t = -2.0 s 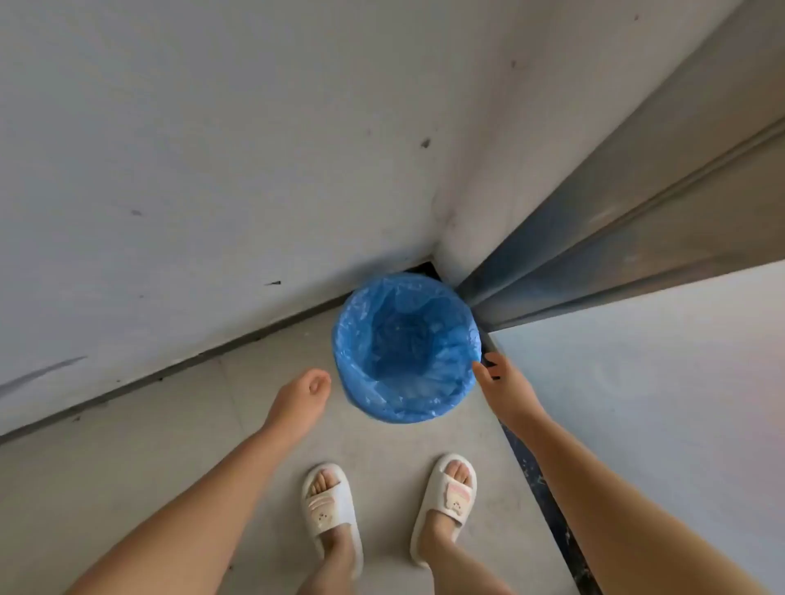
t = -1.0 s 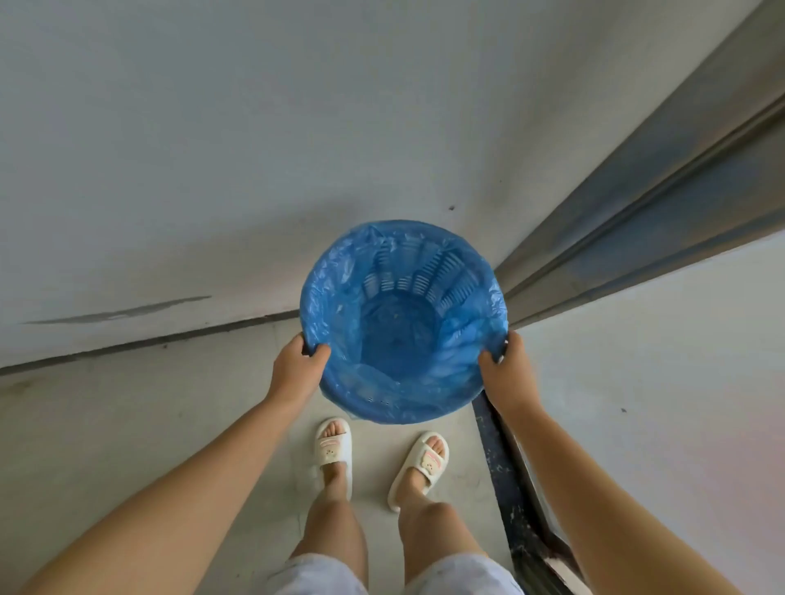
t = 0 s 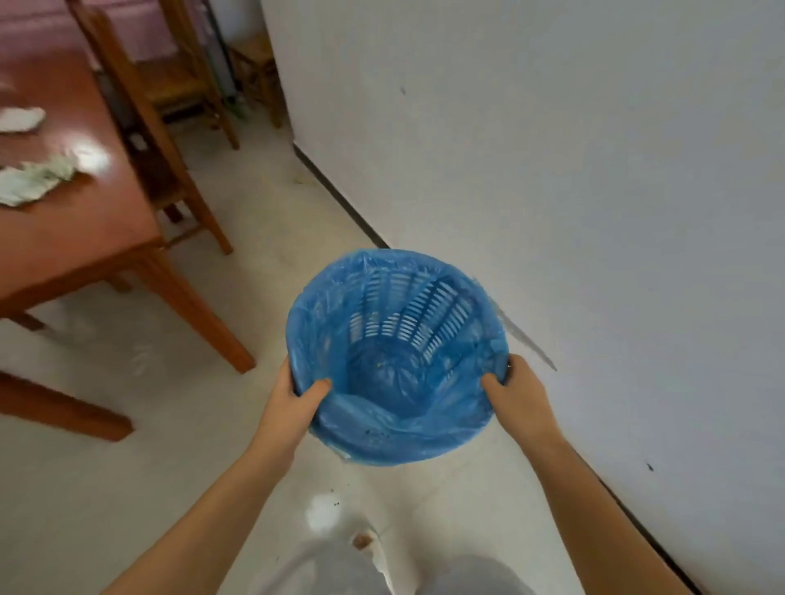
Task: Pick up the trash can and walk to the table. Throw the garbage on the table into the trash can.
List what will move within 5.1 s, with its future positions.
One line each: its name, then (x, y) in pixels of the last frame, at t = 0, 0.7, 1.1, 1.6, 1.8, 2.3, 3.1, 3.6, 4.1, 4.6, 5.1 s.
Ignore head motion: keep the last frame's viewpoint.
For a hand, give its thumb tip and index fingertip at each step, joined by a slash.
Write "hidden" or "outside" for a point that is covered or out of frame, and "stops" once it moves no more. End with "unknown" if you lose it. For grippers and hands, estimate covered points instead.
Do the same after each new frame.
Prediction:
blue trash can with liner: (396, 357) outside outside outside outside outside outside outside outside outside outside
narrow clear plastic wrapper: hidden outside outside outside outside outside (6, 285) outside outside hidden hidden
left hand: (330, 378)/(312, 340) outside outside outside outside outside outside outside outside outside outside
right hand: (486, 376)/(489, 369) (109, 321)/(104, 323) outside outside outside outside outside outside outside outside outside

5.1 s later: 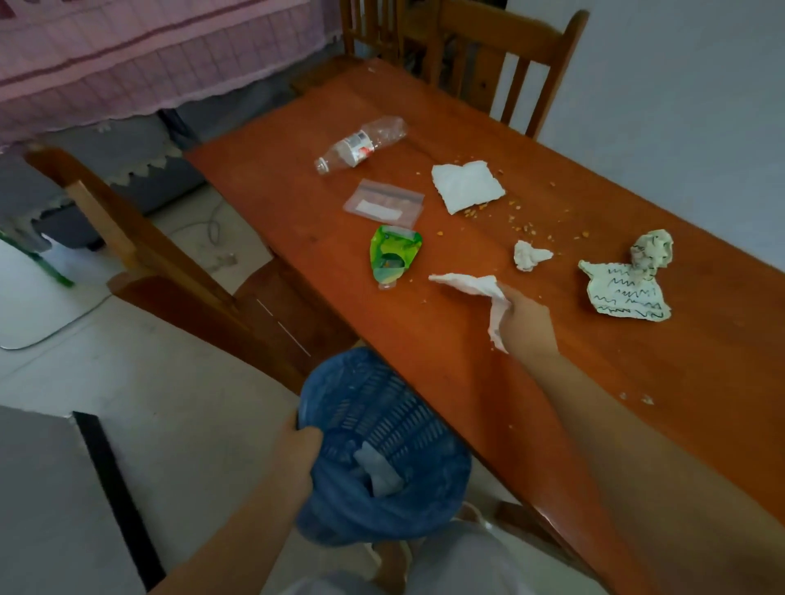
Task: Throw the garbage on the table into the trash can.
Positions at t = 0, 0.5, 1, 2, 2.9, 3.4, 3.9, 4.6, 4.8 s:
blue trash can with liner: (383, 447) (386, 450) (407, 441) (395, 429) (370, 427) (337, 413) (326, 406) (335, 379) (335, 368)
large white tissue: (483, 297) (393, 447) (364, 446) (364, 446) (364, 446) (364, 446) (364, 446) hidden hidden
paper sheet with scribbles: (626, 292) (626, 292) (616, 292) (334, 452) (334, 452) (334, 452) (334, 452) hidden hidden
crumpled paper ball: (653, 250) (653, 250) (653, 250) (653, 250) (370, 399) (348, 434) stops
green snack wrapper: (394, 253) (394, 253) (394, 253) (394, 253) (394, 253) (400, 249) (353, 337) (333, 395) (333, 395)
small crumpled white tissue: (530, 255) (530, 255) (530, 255) (530, 255) (530, 255) (530, 255) (530, 255) (525, 258) (484, 235)
left hand: (327, 438)/(337, 408) (342, 431)/(354, 404) (365, 425)/(361, 396) (356, 419)/(346, 390) (326, 418)/(318, 389) (278, 415)/(276, 381) (268, 407)/(277, 377) (287, 374)/(287, 348) (294, 358)/(289, 333)
right hand: (511, 313)/(504, 286) (417, 433)/(406, 400) (612, 307)/(606, 285) (607, 243)/(606, 223) (381, 411)/(366, 396) (394, 275)/(377, 243) (354, 348)/(333, 339) (528, 263)/(532, 249) (485, 244)/(485, 227)

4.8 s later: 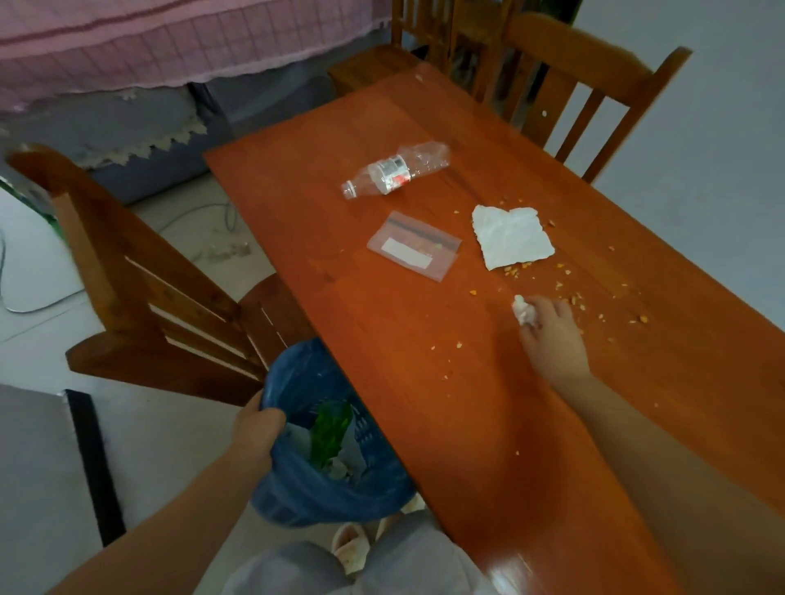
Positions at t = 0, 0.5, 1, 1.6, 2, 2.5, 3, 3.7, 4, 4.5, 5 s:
blue trash can with liner: (331, 442) (322, 427) (314, 429) (315, 429) (314, 432) (309, 433) (307, 417) (318, 439) (311, 485) outside (345, 585)
clear zip bag with label: (415, 245) (415, 245) (412, 242) (306, 425) (306, 425) hidden hidden hidden hidden hidden hidden
square white napkin: (512, 237) (512, 237) (512, 237) (512, 237) (519, 227) (311, 438) (317, 461) stops
clear plastic bottle: (396, 171) (396, 171) (396, 171) (396, 171) (396, 171) (396, 171) (409, 174) (342, 355) (352, 561) stops
left hand: (285, 428)/(285, 389) (268, 416)/(274, 378) (262, 413)/(274, 375) (266, 413)/(277, 375) (265, 415)/(270, 377) (265, 404)/(275, 376) (259, 405)/(270, 374) (262, 428)/(267, 385) (235, 504)/(236, 450) outside outside
right hand: (524, 323)/(526, 300) (370, 302)/(363, 267) (411, 272)/(405, 261) (452, 247)/(455, 229) (494, 230)/(515, 226) (316, 438)/(309, 425) (388, 196)/(360, 160) (299, 324)/(299, 301) (321, 472)/(341, 423) outside (400, 577)/(403, 570)

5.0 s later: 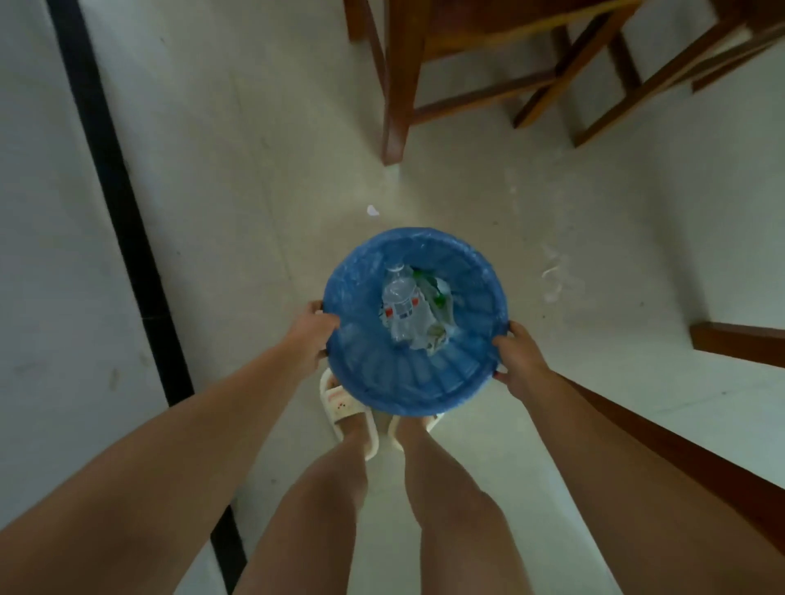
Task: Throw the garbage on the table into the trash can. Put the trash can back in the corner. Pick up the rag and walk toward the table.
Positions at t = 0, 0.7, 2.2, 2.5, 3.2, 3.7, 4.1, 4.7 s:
left hand: (341, 327)/(337, 309) (359, 316)/(350, 292) unknown
right hand: (495, 338)/(492, 334) (504, 360)/(508, 341) unknown

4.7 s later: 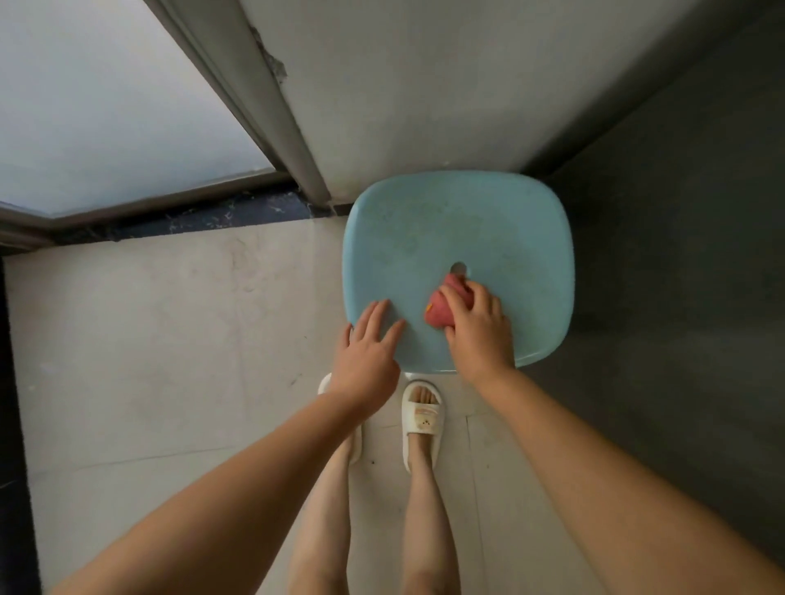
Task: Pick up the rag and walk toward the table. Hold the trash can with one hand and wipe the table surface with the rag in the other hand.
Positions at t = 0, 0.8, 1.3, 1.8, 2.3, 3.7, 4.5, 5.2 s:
pinkish-red rag: (448, 302) outside hidden hidden hidden outside outside outside
right hand: (452, 329)/(447, 286) outside unknown

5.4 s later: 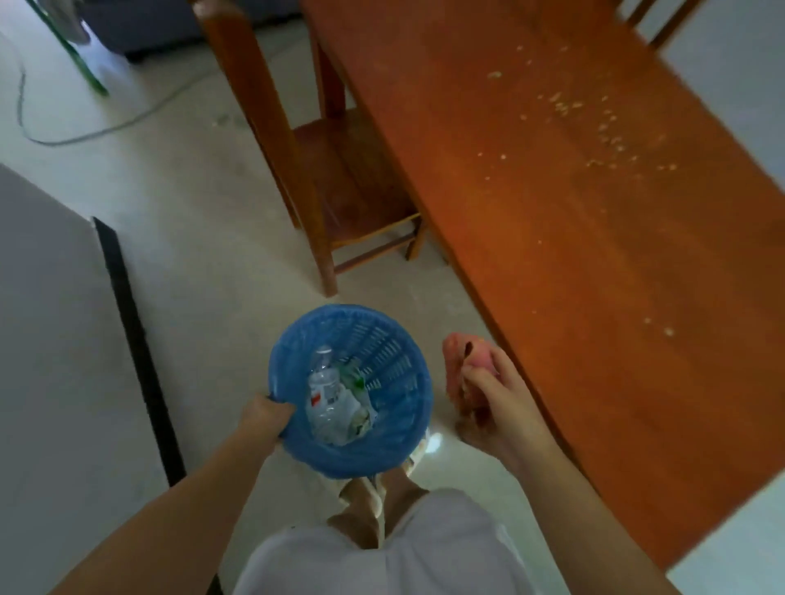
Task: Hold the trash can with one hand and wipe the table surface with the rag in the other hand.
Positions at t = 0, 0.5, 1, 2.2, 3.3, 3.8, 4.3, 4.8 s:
blue trash can with liner: (350, 390) (401, 379) (410, 381) (424, 359) (395, 304) (381, 294) (374, 264) (357, 235)
pinkish-red rag: (467, 366) (756, 371) (592, 299) (565, 338) (659, 218) (429, 217) (529, 179) (634, 149)
left hand: (290, 412)/(282, 411) (363, 380)/(356, 378) (378, 384)/(371, 384) (407, 372)/(419, 374) (382, 284)/(393, 275) (372, 266)/(383, 263) (362, 231)/(369, 228) (347, 198)/(356, 192)
right hand: (460, 369)/(459, 346) (745, 366)/(744, 355) (590, 312)/(603, 279) (573, 362)/(568, 316) (670, 234)/(656, 213) (446, 242)/(430, 190) (536, 201)/(539, 165) (639, 168)/(641, 140)

